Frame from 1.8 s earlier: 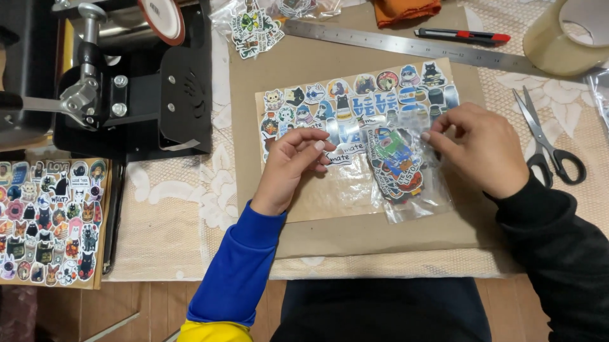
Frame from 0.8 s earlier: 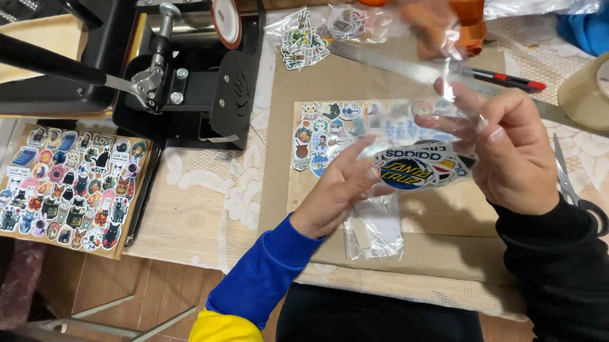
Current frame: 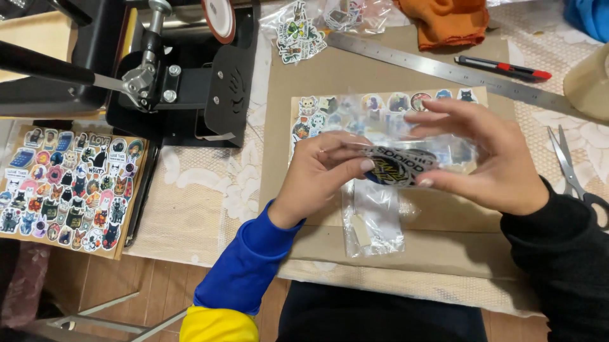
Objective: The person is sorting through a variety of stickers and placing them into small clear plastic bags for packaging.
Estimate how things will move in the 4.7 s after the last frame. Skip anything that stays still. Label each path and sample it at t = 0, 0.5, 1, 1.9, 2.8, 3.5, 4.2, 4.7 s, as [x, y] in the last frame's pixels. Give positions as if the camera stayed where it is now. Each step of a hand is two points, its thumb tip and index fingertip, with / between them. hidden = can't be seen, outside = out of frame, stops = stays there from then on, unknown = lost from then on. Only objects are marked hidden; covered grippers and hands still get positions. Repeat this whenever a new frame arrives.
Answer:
clear bag of brand logo stickers: [398, 161] [526, 73] [465, 88] [558, 39] [562, 56] stops
clear plastic bag for cartoon stickers: [373, 217] [373, 217] [373, 217] [379, 209] [407, 167] [414, 161] [441, 151] [441, 129]
stack of colorful cartoon stickers: [375, 211] [375, 211] [375, 211] [382, 204] [410, 172] [419, 161] [403, 154] [391, 164]
green and blue rectangular sticker: hidden hidden hidden hidden [405, 180] [411, 170] hidden hidden
left hand: [369, 166]/[369, 146] [381, 133]/[378, 51] [382, 150]/[403, 62] [358, 224]/[389, 218] [382, 143]/[382, 140] [376, 138]/[380, 139] [386, 146]/[386, 150] [363, 130]/[369, 128]
right hand: [417, 185]/[425, 101] [547, 60]/[450, 92] [512, 63]/[517, 67] [538, 50]/[608, 14] [430, 184]/[413, 161] [488, 129]/[426, 122] [496, 120]/[511, 124] [440, 50]/[446, 73]

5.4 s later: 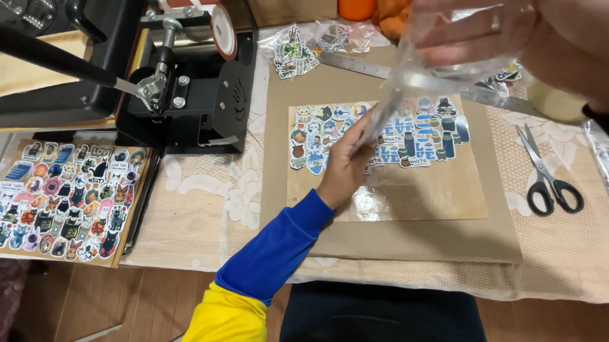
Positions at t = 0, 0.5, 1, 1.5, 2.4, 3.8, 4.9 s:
clear plastic bag for cartoon stickers: [419, 76] [430, 115] [458, 136] [466, 173] [454, 167] [436, 175] [434, 167]
stack of colorful cartoon stickers: [376, 123] [370, 149] [396, 151] [402, 158] [395, 169] [377, 178] [375, 167]
green and blue rectangular sticker: hidden [366, 139] [397, 140] [407, 152] [407, 158] [433, 171] hidden
left hand: [374, 144]/[374, 109] [353, 126]/[362, 127] [386, 159]/[380, 132] [388, 169]/[392, 142] [374, 171]/[377, 150] [379, 173]/[380, 152] [380, 167]/[380, 147]
right hand: [427, 66]/[427, 57] [474, 99]/[473, 79] [586, 74]/[533, 102] [479, 173]/[446, 145] [427, 148]/[425, 152] [445, 171]/[417, 150] [392, 170]/[400, 159]

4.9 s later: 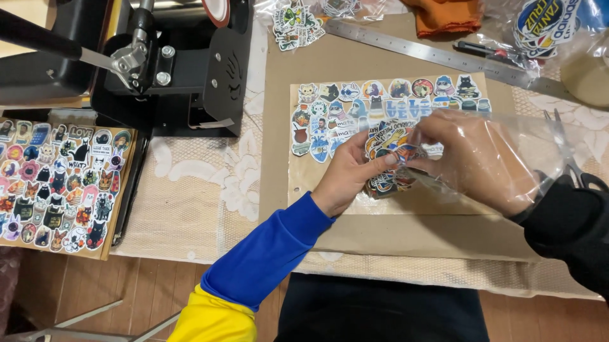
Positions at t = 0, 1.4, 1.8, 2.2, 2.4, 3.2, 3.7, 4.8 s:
clear plastic bag for cartoon stickers: [457, 160] [458, 139] [419, 89] [358, 86] [349, 92] [389, 118] [410, 136] [394, 116]
stack of colorful cartoon stickers: [388, 157] [390, 157] [348, 115] [299, 108] [298, 110] [331, 137] [344, 151] [335, 144]
teal-haired man 'Te quedo listooo' sticker: [411, 157] [463, 120] [390, 160] [332, 193] [312, 188] [319, 186] stops
green and blue rectangular sticker: hidden [422, 171] [379, 120] [324, 114] [326, 124] [353, 157] [364, 174] [358, 165]
man with glasses 'Dejame evolucionar' sticker: hidden [417, 155] [364, 101] [307, 91] [313, 98] [349, 132] [363, 152] [356, 145]
left hand: [396, 157]/[395, 134] [389, 159]/[386, 132] [344, 121]/[334, 97] [289, 113]/[280, 82] [287, 117]/[280, 88] [320, 141]/[317, 110] [336, 158]/[337, 128] [329, 152]/[329, 122]
right hand: [407, 161]/[417, 148] [485, 121]/[479, 105] unknown

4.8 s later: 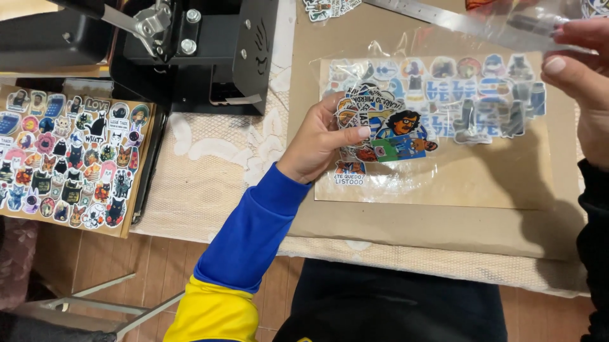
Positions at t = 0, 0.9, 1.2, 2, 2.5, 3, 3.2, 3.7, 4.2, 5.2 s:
clear plastic bag for cartoon stickers: [442, 95] [451, 96] [458, 94] [452, 109] [460, 152] [466, 135] [460, 133] [457, 133] [450, 157] [450, 158]
stack of colorful cartoon stickers: [376, 123] [377, 124] [373, 121] [378, 123] [389, 160] [411, 154] [411, 154] [411, 154] [410, 159] [405, 161]
green and blue rectangular sticker: [400, 147] [397, 143] [394, 141] [395, 144] [407, 181] [411, 165] [411, 165] [411, 165] [418, 173] [410, 178]
man with glasses 'Dejame evolucionar' sticker: [400, 125] [400, 121] [394, 117] [397, 119] [410, 158] hidden hidden hidden [426, 154] [410, 160]
left hand: [368, 132]/[369, 99] [370, 128]/[370, 101] [366, 124]/[363, 96] [368, 126]/[365, 99] [384, 155]/[374, 119] [580, 162]/[519, 167] [534, 155]/[518, 170] [563, 156]/[534, 165] [388, 180]/[380, 135] [393, 181]/[375, 117]
right hand: [551, 62]/[565, 31] [561, 26]/[567, 25] outside/[598, 40] [562, 79]/[584, 80] [574, 140]/[590, 143] [588, 178]/[550, 177] [571, 172]/[529, 161] [496, 176]/[487, 178] [454, 176]/[435, 135] [432, 171]/[414, 139]

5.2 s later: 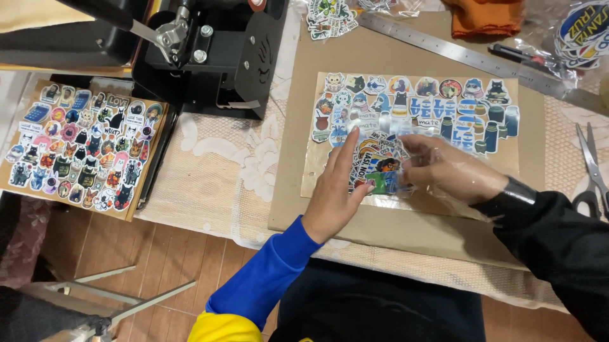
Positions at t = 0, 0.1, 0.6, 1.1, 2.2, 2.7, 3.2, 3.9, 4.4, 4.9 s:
clear plastic bag for cartoon stickers: [428, 169] [431, 173] [479, 157] [483, 157] [519, 22] [539, 71] stops
stack of colorful cartoon stickers: [379, 166] [382, 165] [459, 126] [465, 129] outside [549, 121] [499, 124] [431, 195] [430, 186] [526, 127]
teal-haired man 'Te quedo listooo' sticker: [337, 171] [337, 171] [337, 171] [337, 171] [337, 171] [337, 171] [383, 182] [353, 180] [356, 178] [430, 184]
green and blue rectangular sticker: [384, 182] [392, 182] [445, 146] [469, 154] outside [567, 156] [507, 158] [459, 212] [460, 204] [545, 161]
man with glasses 'Dejame evolucionar' sticker: [386, 166] [394, 165] [464, 130] hidden hidden [561, 123] [515, 127] [439, 193] [438, 180] [538, 126]
brown backing sheet with blue and cat stickers: [414, 141] [414, 141] [414, 141] [414, 141] [414, 141] [414, 141] [435, 134] [425, 141] stops
left hand: [371, 185]/[355, 125] [375, 179]/[359, 117] [430, 135]/[429, 76] [409, 110]/[409, 84] [412, 31]/outside [397, 143]/[400, 113] [398, 247]/[397, 201] [352, 204]/[353, 161] [349, 184]/[357, 159] [422, 188]/[425, 157]
right hand: [404, 178]/[394, 149] [406, 173]/[396, 152] [437, 126]/[431, 119] [457, 121]/[449, 113] outside [542, 125]/[527, 105] [490, 130]/[487, 111] [428, 203]/[418, 192] [429, 187]/[419, 171] [526, 133]/[506, 104]

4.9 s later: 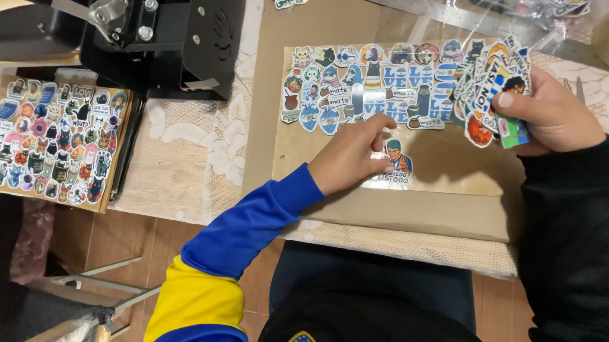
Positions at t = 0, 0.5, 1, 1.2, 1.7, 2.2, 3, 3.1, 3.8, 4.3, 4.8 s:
stack of colorful cartoon stickers: [492, 93] [495, 103] [417, 166] [409, 167] [359, 138] [373, 154] [367, 150] [370, 154] [361, 146] [287, 103] [294, 110]
green and blue rectangular sticker: [512, 130] [509, 144] [435, 203] [435, 192] [441, 171] [523, 174] [523, 174] [523, 174] [523, 174] hidden hidden
man with glasses 'Dejame evolucionar' sticker: [509, 92] [514, 106] [430, 166] [416, 166] [368, 132] [384, 155] [413, 166] [408, 163] [379, 142] [302, 95] [310, 102]
striped shirt 'Hermosa mañana' sticker: hidden hidden hidden hidden hidden hidden hidden hidden [407, 148] [412, 165] [394, 160]
left hand: [389, 168]/[391, 134] [363, 232]/[367, 179] [410, 165]/[409, 131] [408, 163]/[416, 146] [355, 126]/[359, 107] [374, 167]/[373, 134] [373, 161]/[374, 136] [375, 160]/[375, 136] [369, 153]/[359, 122] [299, 109]/[288, 80] [304, 115]/[295, 83]
right hand: [494, 100]/[477, 70] [493, 104]/[484, 78] [415, 177]/[416, 137] [411, 184]/[433, 136] [449, 157]/[433, 141] [497, 124]/[524, 103] [426, 162]/[437, 155] [425, 157]/[434, 150] [418, 163]/[420, 156] [434, 152]/[433, 123] [397, 139]/[389, 124]

